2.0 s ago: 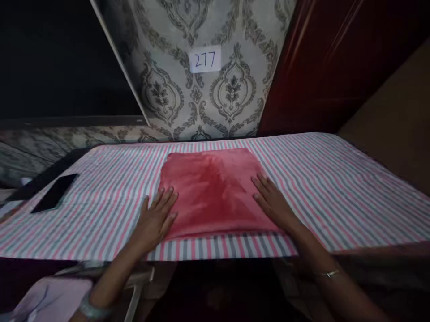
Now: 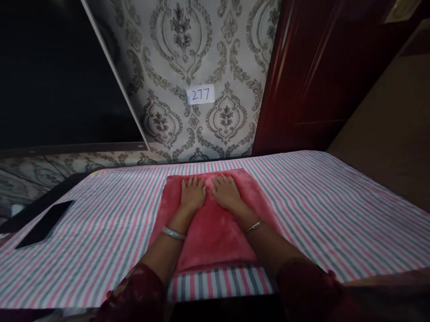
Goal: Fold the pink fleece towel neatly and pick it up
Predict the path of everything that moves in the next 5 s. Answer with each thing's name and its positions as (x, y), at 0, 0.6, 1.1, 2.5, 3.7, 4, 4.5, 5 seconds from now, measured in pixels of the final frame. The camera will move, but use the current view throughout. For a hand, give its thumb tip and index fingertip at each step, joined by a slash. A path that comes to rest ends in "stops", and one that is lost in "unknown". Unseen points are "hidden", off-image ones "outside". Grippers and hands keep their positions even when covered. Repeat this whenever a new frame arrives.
pink fleece towel: (214, 219) (214, 219) (214, 219) (212, 221) (215, 237) stops
left hand: (204, 186)/(202, 178) (183, 191)/(178, 181) (218, 231)/(220, 211) (153, 265)/(168, 245) (174, 180)/(170, 181) (206, 187)/(205, 177) (212, 192)/(207, 180) (165, 199)/(167, 202)
right hand: (212, 186)/(213, 178) (243, 185)/(245, 177) (216, 230)/(212, 211) (278, 250)/(262, 228) (252, 175)/(252, 172) (214, 185)/(213, 175) (235, 183)/(238, 176) (234, 184)/(237, 177)

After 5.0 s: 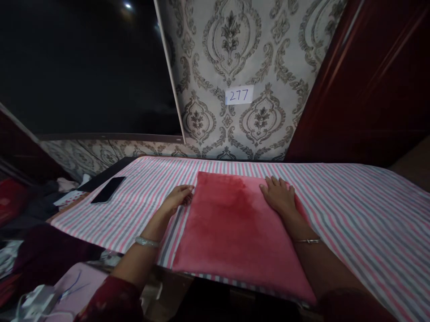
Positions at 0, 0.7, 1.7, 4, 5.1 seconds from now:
pink fleece towel: (242, 228) (242, 228) (237, 226) (238, 223) (249, 224)
left hand: (196, 187)/(196, 189) (197, 183)/(194, 184) (207, 184)/(206, 179) unknown
right hand: (262, 185)/(266, 179) (262, 185)/(266, 178) (262, 185)/(266, 179) (294, 180)/(293, 186) (324, 236)/(321, 242)

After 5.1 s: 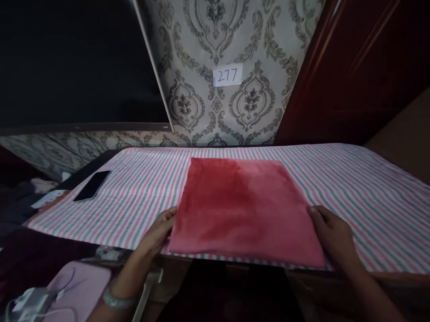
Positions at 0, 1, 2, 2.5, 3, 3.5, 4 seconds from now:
pink fleece towel: (242, 206) (243, 205) (235, 208) (236, 207) (233, 208) (236, 207) (241, 215)
right hand: (309, 209)/(306, 215) (317, 248)/(314, 246) (299, 200)/(300, 207) (271, 160)/(275, 166) unknown

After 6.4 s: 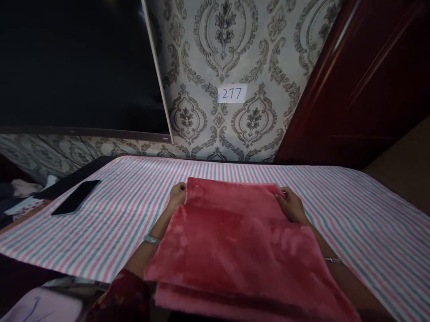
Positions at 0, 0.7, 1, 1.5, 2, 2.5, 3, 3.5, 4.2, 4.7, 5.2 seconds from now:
pink fleece towel: (239, 243) (230, 239) (232, 237) (231, 243) (231, 243) (242, 248) (236, 231) (234, 236) (232, 239) (232, 239) (234, 233)
left hand: (193, 190)/(190, 192) (205, 185)/(200, 183) (201, 182)/(195, 183) (201, 186)/(197, 182) (173, 196)/(178, 189) (177, 265)/(192, 242) (200, 165)/(195, 162) (204, 174)/(197, 175) (232, 195)/(227, 181) (230, 194)/(225, 181) (189, 196)/(183, 186)
right hand: (274, 195)/(275, 193) (273, 184)/(276, 194) (279, 182)/(282, 193) (276, 189)/(276, 192) (316, 227)/(310, 210) (339, 308)/(315, 263) (287, 177)/(286, 182) (277, 184)/(279, 176) (250, 192)/(254, 181) (252, 192)/(256, 183) (294, 215)/(294, 202)

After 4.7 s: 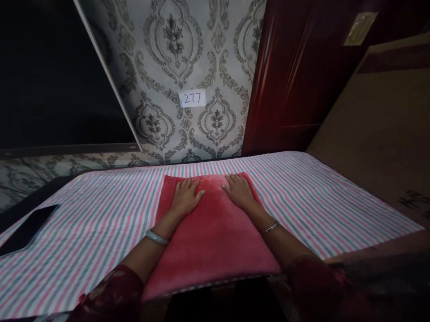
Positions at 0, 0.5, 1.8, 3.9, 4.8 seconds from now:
pink fleece towel: (210, 231) (211, 225) (210, 230) (224, 196) (228, 209)
left hand: (203, 191)/(198, 180) (164, 201)/(158, 193) (164, 212)/(152, 199) (190, 207)/(174, 190) (205, 216)/(206, 210)
right hand: (222, 185)/(226, 176) (256, 197)/(256, 187) (258, 199)/(255, 187) (272, 142)/(271, 130) (289, 232)/(278, 231)

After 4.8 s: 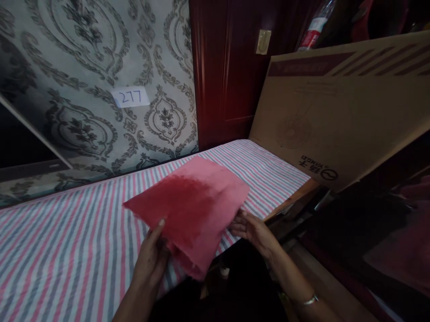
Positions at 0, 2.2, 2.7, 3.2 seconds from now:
pink fleece towel: (191, 207) hidden outside hidden
left hand: (168, 223)/(169, 216) outside outside outside

